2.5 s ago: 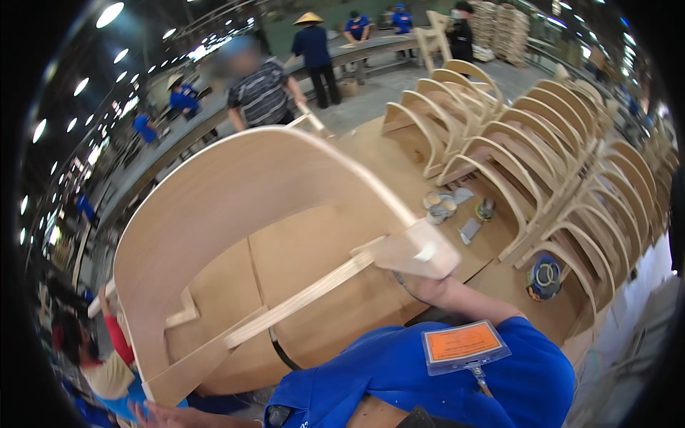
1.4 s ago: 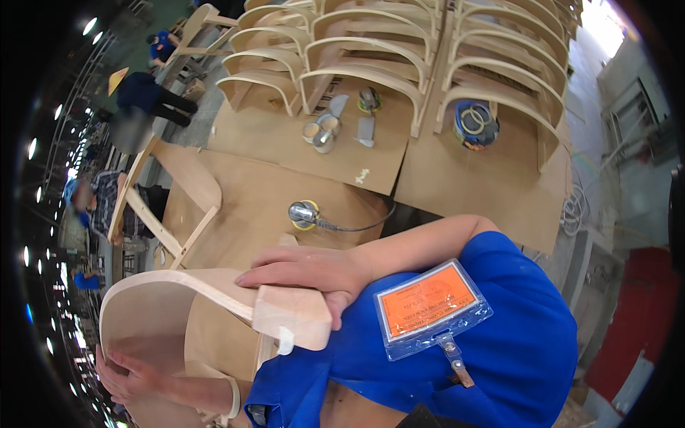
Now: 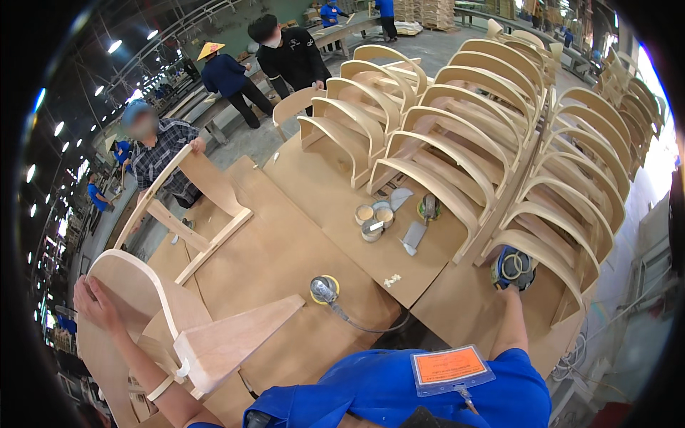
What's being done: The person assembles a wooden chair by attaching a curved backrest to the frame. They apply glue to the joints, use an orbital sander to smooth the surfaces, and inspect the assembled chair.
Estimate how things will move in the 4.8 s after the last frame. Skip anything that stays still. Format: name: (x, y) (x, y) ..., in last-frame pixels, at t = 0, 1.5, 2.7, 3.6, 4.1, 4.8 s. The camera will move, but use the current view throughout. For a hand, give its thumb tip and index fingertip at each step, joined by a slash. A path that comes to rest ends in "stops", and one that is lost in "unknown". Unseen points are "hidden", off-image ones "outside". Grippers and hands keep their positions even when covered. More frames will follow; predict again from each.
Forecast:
wooden chair frame with curved backrest: (161, 316) (98, 351) (88, 343) (89, 339) stops
left hand: (89, 278)/(83, 275) (87, 255)/(80, 261) (78, 243)/(71, 250) (80, 238)/(71, 245) (82, 233)/(72, 243) (82, 231)/(72, 242)
right hand: (495, 292)/(509, 282) (269, 404)/(244, 390) (277, 339)/(238, 362) (248, 322)/(228, 348) (260, 326)/(234, 344) (282, 293)/(257, 303)

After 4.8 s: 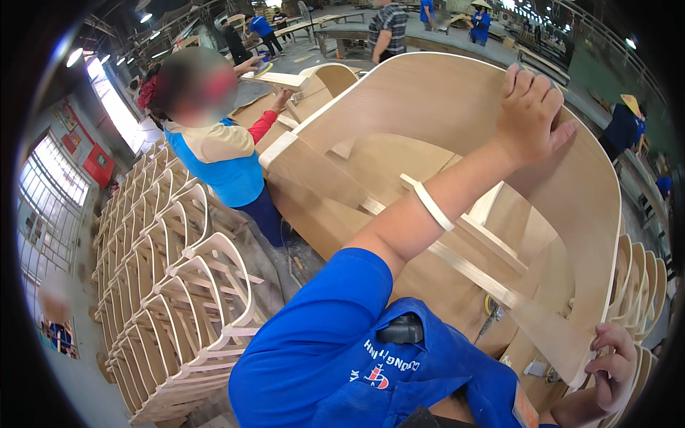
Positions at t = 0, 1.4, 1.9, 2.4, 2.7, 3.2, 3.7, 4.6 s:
wooden chair frame with curved backrest: (460, 123) (534, 164) (491, 125) (561, 304) (587, 355) (565, 237) (520, 149) (548, 173)
small white glue bottle: hidden hidden (529, 371) (529, 365) (523, 367) (511, 377) (512, 377) (585, 420)
left hand: (572, 127)/(556, 106) (545, 90)/(532, 70) (522, 62)/(505, 45) (583, 297)/(581, 274) (603, 357)/(606, 337) unknown
right hand: (593, 378)/(594, 372) (543, 371)/(545, 372) (488, 397)/(488, 398) (519, 367)/(522, 365) (514, 369)/(517, 366) (499, 378)/(500, 375) (505, 373)/(507, 368) outside/(585, 421)

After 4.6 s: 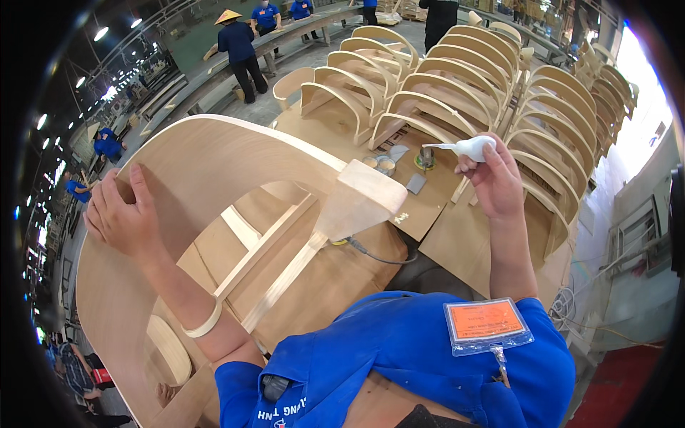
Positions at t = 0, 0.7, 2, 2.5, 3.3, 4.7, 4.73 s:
wooden chair frame with curved backrest: (187, 187) (200, 188) (202, 191) (204, 189) (201, 192) stops
small white glue bottle: (472, 148) (450, 158) (444, 155) (442, 154) (440, 152) (388, 255) (386, 253)
right hand: (488, 145)/(476, 140) (466, 149)/(451, 146) (464, 150)/(448, 141) unknown

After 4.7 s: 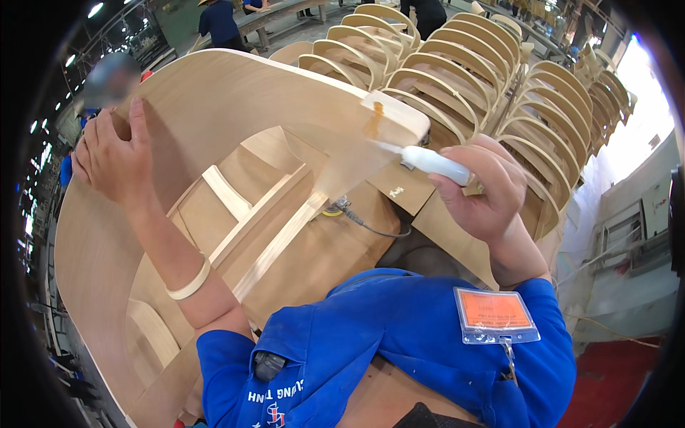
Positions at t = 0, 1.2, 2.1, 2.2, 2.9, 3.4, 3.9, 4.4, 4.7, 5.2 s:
wooden chair frame with curved backrest: (198, 134) (151, 248) (149, 186) (156, 174) (204, 189) (209, 192) (212, 194) (207, 197) (209, 199) (212, 183)
orbital sander with yellow pad: (336, 207) (336, 207) (345, 200) (360, 191) (509, 257) (480, 246) (472, 222) (476, 225) (463, 217) (413, 155)
left hand: (136, 101)/(110, 104) (79, 153)/(75, 161) (118, 126)/(102, 141) (124, 119)/(106, 139) (212, 89)/(165, 117) (220, 90)/(170, 109) (220, 88)/(171, 114) (222, 84)/(171, 112) (224, 81)/(174, 115) (201, 75)/(171, 110)
right hand: (436, 168)/(452, 151) (371, 154)/(374, 156) (347, 201)/(336, 184) (365, 192)/(354, 174) (518, 219)/(501, 144) (500, 195)/(461, 129) (495, 178)/(453, 110) (496, 180)/(458, 113) (487, 170)/(445, 103) (423, 118)/(385, 54)

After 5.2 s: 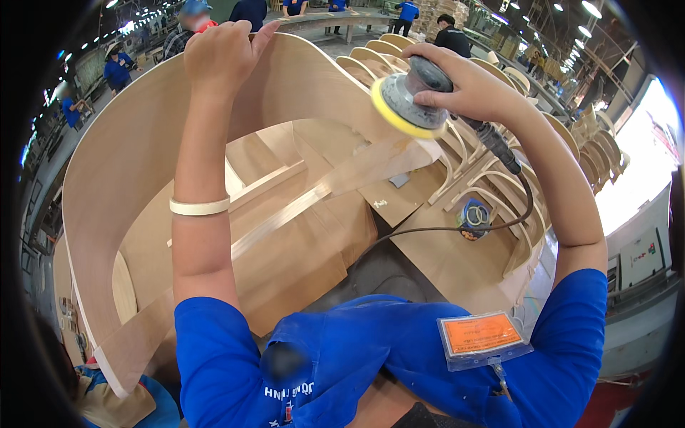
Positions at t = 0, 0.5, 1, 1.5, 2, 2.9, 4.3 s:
orbital sander with yellow pad: (412, 98) (401, 99) (393, 86) (397, 94) (395, 90) (395, 93) (434, 124)
left hand: (276, 27)/(238, 45) (265, 16)/(237, 39) (266, 18)/(237, 42) (267, 18)/(238, 41) (269, 17)/(240, 40) (269, 16)/(240, 39) (253, 16)/(234, 26)
right hand: (421, 97)/(404, 52) (412, 96)/(393, 50) (404, 88)/(387, 45) (403, 93)/(389, 48) (405, 93)/(391, 46) (406, 92)/(392, 49) (438, 144)/(466, 100)

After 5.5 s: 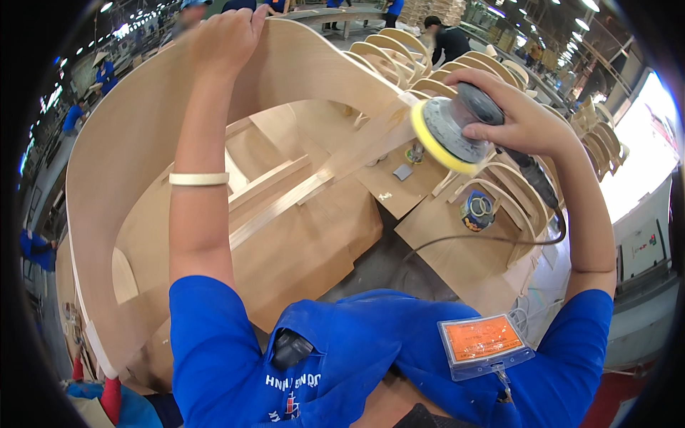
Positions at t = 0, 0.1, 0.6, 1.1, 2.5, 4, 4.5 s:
wooden chair frame with curved backrest: (244, 96) (242, 98) (243, 96) (245, 103) (251, 104) (237, 98) (230, 104)
orbital sander with yellow pad: (456, 127) (459, 132) (435, 177) (425, 125) (472, 144) (450, 126) (405, 143)
left hand: (266, 8)/(240, 28) (265, 8)/(238, 28) (261, 9)/(239, 29) (275, 9)/(256, 26) (282, 9)/(253, 29) (267, 8)/(248, 24) (257, 18)/(240, 32)
right hand: (471, 131)/(452, 80) (473, 140)/(459, 87) (441, 187)/(469, 149) (441, 132)/(406, 92) (487, 151)/(465, 99) (468, 146)/(465, 93) (390, 154)/(433, 140)

